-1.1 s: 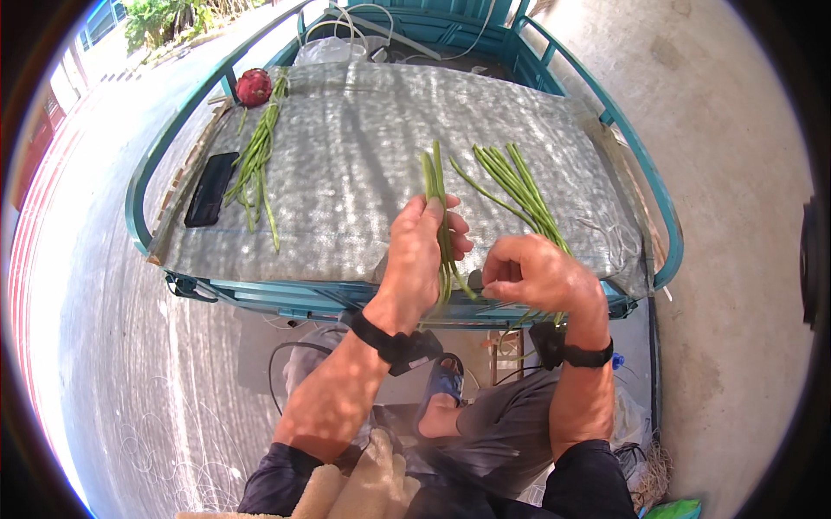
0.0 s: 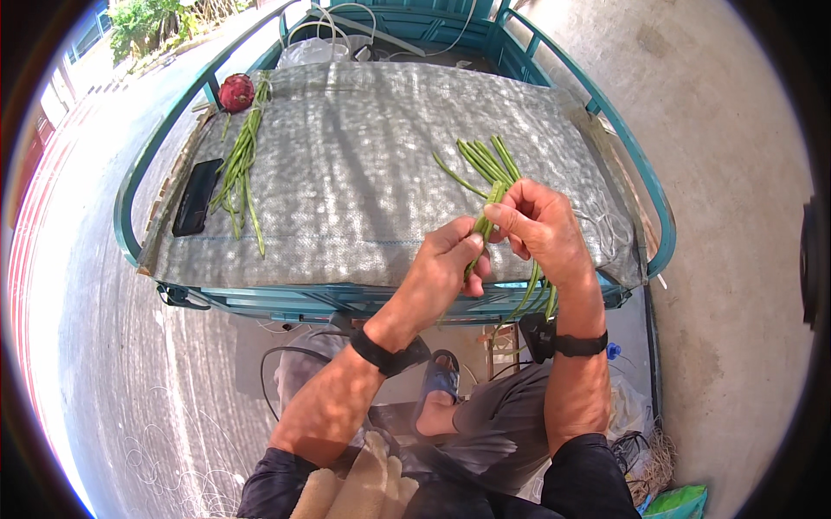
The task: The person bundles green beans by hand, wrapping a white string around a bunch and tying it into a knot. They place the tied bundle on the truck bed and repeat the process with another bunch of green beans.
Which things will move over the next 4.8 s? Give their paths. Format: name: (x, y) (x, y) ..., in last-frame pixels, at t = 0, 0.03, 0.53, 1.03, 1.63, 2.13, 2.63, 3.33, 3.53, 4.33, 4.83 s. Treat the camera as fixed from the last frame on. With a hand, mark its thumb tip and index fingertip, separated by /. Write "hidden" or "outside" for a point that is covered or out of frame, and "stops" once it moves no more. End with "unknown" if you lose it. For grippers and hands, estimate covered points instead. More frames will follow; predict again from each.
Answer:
bunch of green beans: (480, 234) (481, 234) (486, 233) (429, 224) (424, 233) (421, 230) (427, 220) (395, 219) (414, 234) stops
single long green bean: (478, 192) (478, 192) (478, 192) (478, 192) (489, 209) (451, 233) (444, 246) hidden hidden hidden hidden
left hand: (480, 235)/(499, 236) (480, 235)/(499, 236) (495, 237)/(497, 245) (431, 189)/(452, 203) (419, 188)/(440, 201) (410, 185)/(433, 193) (416, 183)/(443, 188) (401, 184)/(422, 195) stops
right hand: (492, 206)/(504, 215) (493, 206)/(504, 214) (507, 201)/(501, 200) (524, 203)/(526, 198) (497, 201)/(497, 196) (465, 236)/(472, 229) (458, 252)/(464, 243) (491, 349)/(444, 298) (520, 507)/outside (446, 472)/(443, 458) (574, 187)/(579, 199)

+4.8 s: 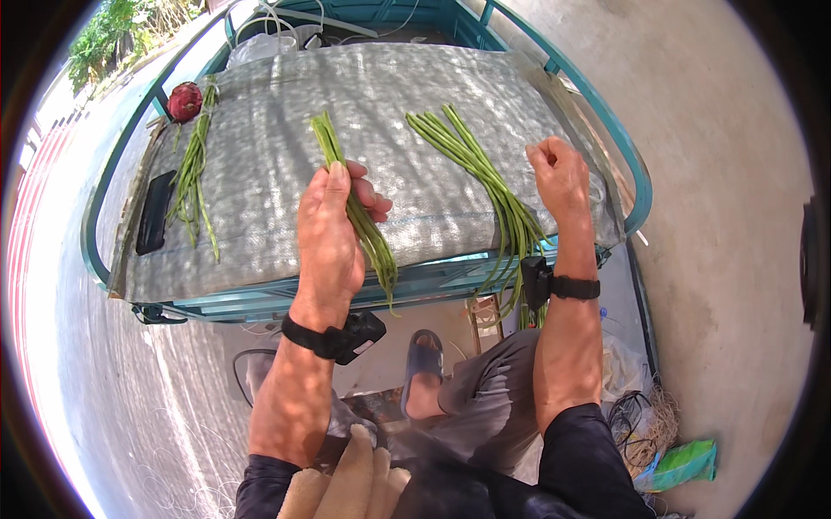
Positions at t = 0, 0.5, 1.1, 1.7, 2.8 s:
bunch of green beans: (356, 211) (360, 211) (382, 222) (370, 200) (417, 201)
single long green bean: hidden hidden (418, 195) (375, 177) hidden
left hand: (339, 163)/(361, 167) (342, 163)/(367, 173) (362, 178)/(385, 184) (360, 166)/(382, 175) (425, 192)/(441, 207)
right hand: (534, 147)/(541, 158) (504, 176)/(514, 175) (424, 193)/(441, 194) (427, 236)/(435, 224) (433, 181)/(445, 189)

